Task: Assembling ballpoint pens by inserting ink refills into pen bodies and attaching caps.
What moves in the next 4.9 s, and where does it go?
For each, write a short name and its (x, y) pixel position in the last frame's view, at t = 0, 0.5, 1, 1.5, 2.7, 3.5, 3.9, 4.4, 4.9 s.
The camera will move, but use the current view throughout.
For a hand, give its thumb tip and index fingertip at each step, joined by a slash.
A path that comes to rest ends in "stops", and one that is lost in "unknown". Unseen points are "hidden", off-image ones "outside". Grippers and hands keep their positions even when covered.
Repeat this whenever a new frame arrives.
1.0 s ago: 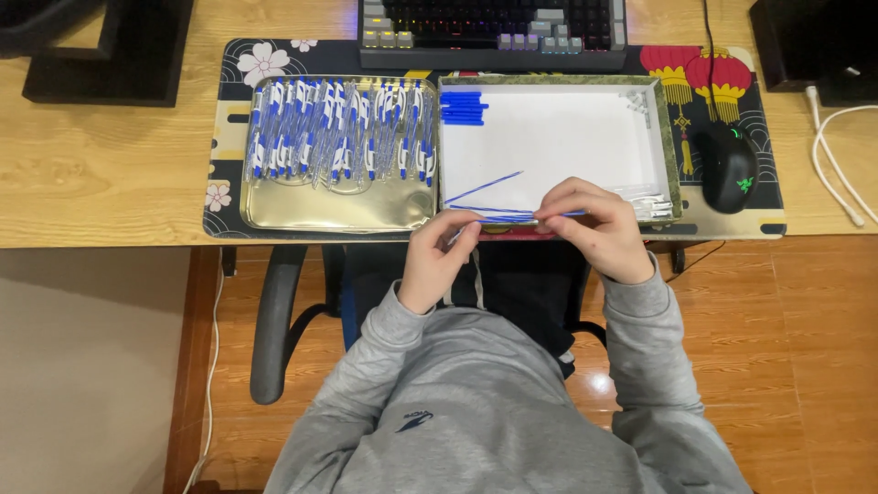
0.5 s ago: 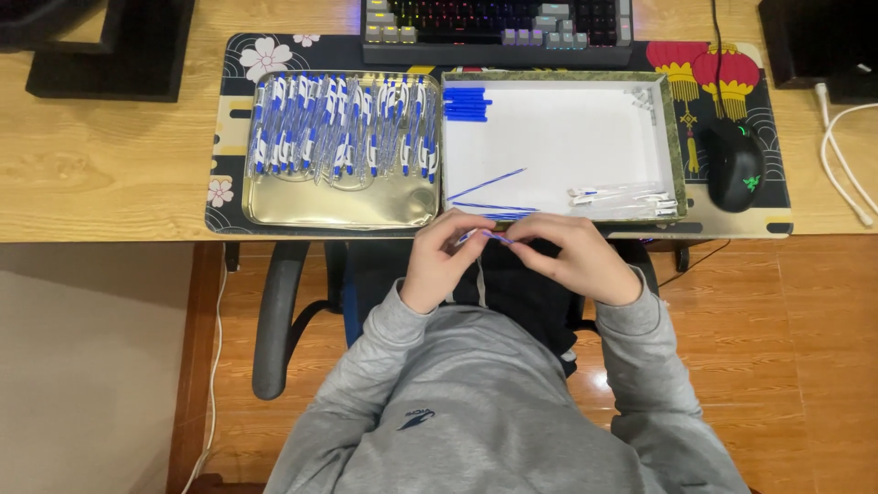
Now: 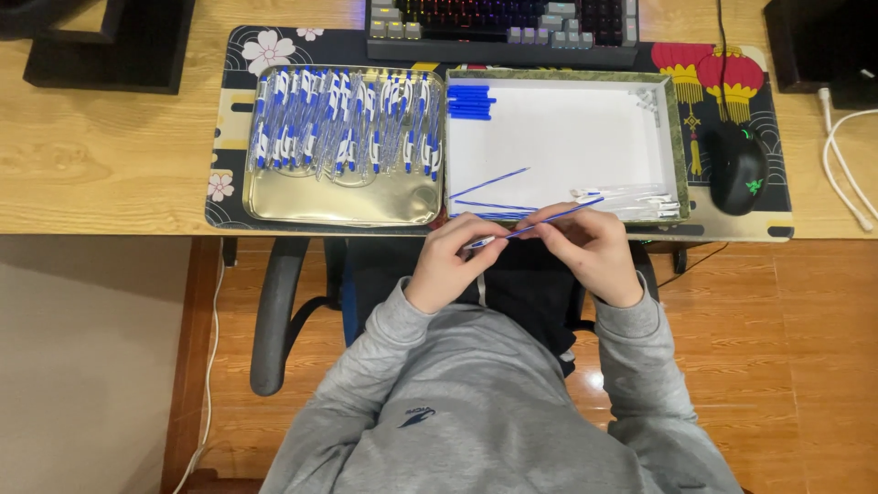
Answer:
clear pen body with white clip: (480, 243) (477, 235) (481, 236) (473, 236) (480, 247) (485, 250) (484, 250) (488, 245) (464, 225)
blue ink refill: (551, 217) (529, 220) hidden hidden hidden hidden hidden hidden hidden
blue pen cap: hidden hidden (472, 115) (498, 148) (517, 236) (514, 244) (513, 241) hidden hidden
left hand: (504, 239)/(507, 232) (498, 234)/(499, 221) (505, 234)/(507, 220) (497, 234)/(500, 218) (506, 245)/(508, 231) (511, 253)/(512, 238) (512, 250)/(513, 234) (503, 249)/(502, 239) (475, 237)/(478, 212)
right hand: (534, 227)/(529, 220) (510, 229)/(508, 220) (489, 134)/(483, 124) (513, 164)/(513, 152) (532, 233)/(520, 228) (525, 243)/(513, 237) (524, 234)/(520, 229) (511, 251)/(487, 223) (549, 242)/(544, 187)

